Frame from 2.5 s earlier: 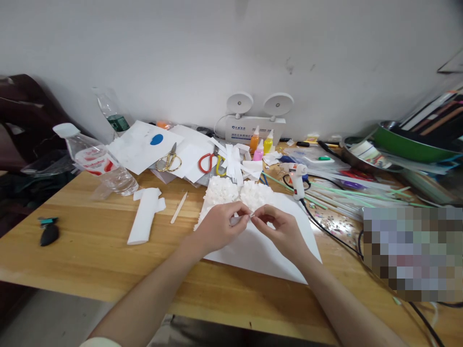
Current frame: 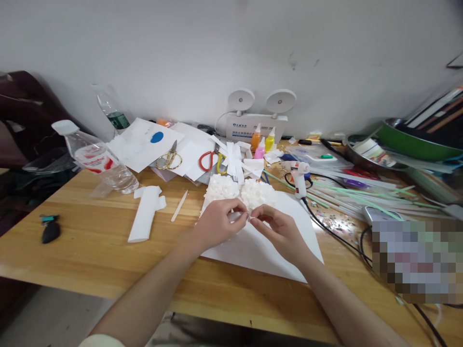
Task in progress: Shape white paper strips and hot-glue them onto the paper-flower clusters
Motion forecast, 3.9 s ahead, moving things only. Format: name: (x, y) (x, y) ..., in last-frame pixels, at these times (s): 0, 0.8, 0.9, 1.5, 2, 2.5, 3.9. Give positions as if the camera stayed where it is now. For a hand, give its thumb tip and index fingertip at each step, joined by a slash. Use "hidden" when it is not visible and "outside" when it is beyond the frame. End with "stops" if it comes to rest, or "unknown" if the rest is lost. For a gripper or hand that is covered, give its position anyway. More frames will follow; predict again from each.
left hand: (245, 215)/(248, 217) (246, 219)/(253, 219) (247, 218)/(253, 218) (245, 216)/(250, 217) (245, 216)/(249, 217) (246, 215)/(249, 218) (248, 220)/(257, 218)

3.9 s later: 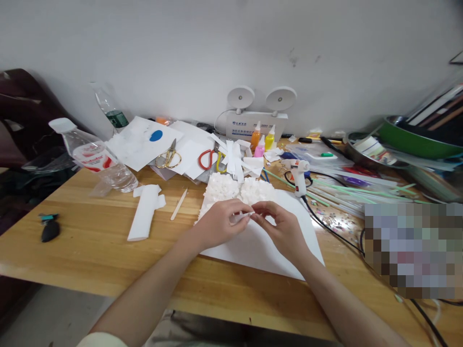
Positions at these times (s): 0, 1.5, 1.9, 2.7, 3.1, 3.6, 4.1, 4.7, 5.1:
left hand: (247, 218)/(256, 216) (245, 212)/(252, 215) (248, 213)/(255, 215) (246, 214)/(257, 209) (247, 215)/(253, 213) (248, 212)/(251, 215) (249, 212)/(254, 212) (250, 211)/(259, 213) (248, 209)/(253, 203)

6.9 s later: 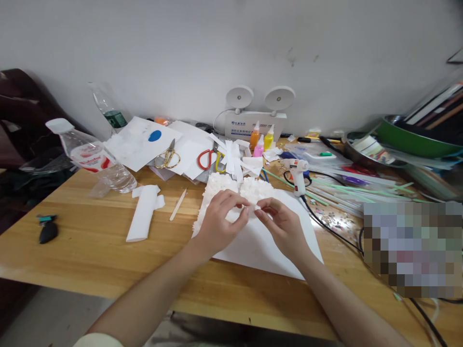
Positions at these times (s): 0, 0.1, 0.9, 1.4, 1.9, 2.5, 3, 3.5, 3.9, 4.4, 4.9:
left hand: (247, 208)/(251, 208) (249, 209)/(254, 207) (251, 212)/(258, 213) (252, 213)/(256, 212) (257, 215)/(255, 211) stops

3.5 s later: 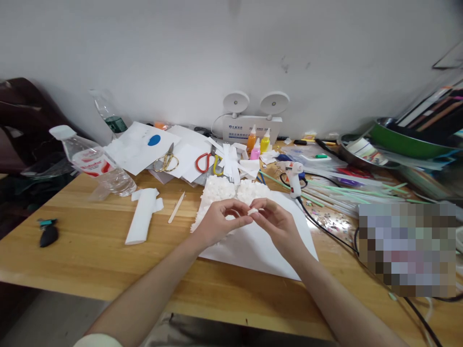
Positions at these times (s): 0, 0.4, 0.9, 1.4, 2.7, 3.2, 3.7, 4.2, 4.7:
small white paper strip: (252, 211) (252, 210) (252, 210) (252, 210) (252, 212) (248, 208) (239, 202) (234, 197) (235, 198)
white hot glue gun: (293, 174) (293, 174) (293, 174) (293, 174) (293, 174) (293, 174) (292, 173) (303, 189) (289, 207)
left hand: (254, 220)/(251, 214) (253, 217)/(252, 214) (253, 217)/(252, 214) (253, 216)/(250, 216) (254, 220)/(250, 217) (247, 211)/(246, 212) (239, 203)/(238, 204) (232, 194)/(233, 198) (235, 197)/(235, 201)
right hand: (254, 213)/(253, 212) (255, 214)/(251, 210) (256, 215)/(249, 204) (256, 215)/(247, 206) (256, 216)/(256, 215) (265, 206)/(262, 206) (284, 176)/(290, 178) (283, 196)/(283, 198) (276, 219)/(277, 228)

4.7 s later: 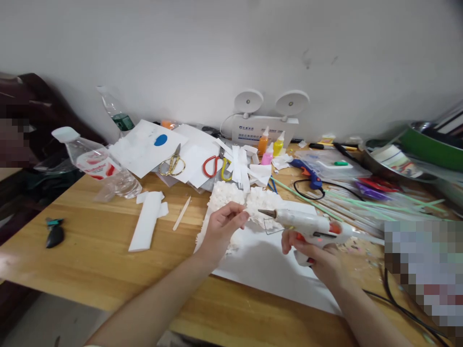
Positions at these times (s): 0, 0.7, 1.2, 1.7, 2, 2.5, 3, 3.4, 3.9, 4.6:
right hand: (293, 239)/(293, 249) (291, 244)/(292, 253) (293, 244)/(296, 254) (293, 243)/(298, 255) (294, 244)/(298, 255) (294, 248)/(298, 257) (294, 244)/(298, 253) (294, 243)/(298, 253) (294, 242)/(296, 253) (288, 239)/(290, 249)

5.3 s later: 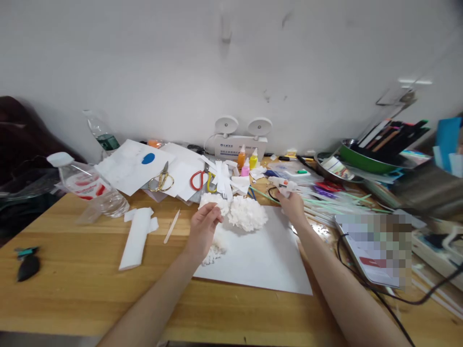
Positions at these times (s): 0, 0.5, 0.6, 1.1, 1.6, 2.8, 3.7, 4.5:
small white paper strip: (221, 211) (195, 212) (196, 223) (197, 244) (197, 247) (198, 250) (199, 246) (197, 246)
left hand: (218, 209)/(217, 208) (196, 214)/(196, 213) (197, 228)/(198, 226) (190, 248)/(193, 249) (194, 249)/(191, 250) (196, 251)/(196, 250) (196, 247)/(196, 248) (194, 246)/(194, 248)
right hand: (276, 192)/(277, 194) (277, 195)/(284, 193) (283, 199)/(290, 193) (297, 205)/(299, 196) stops

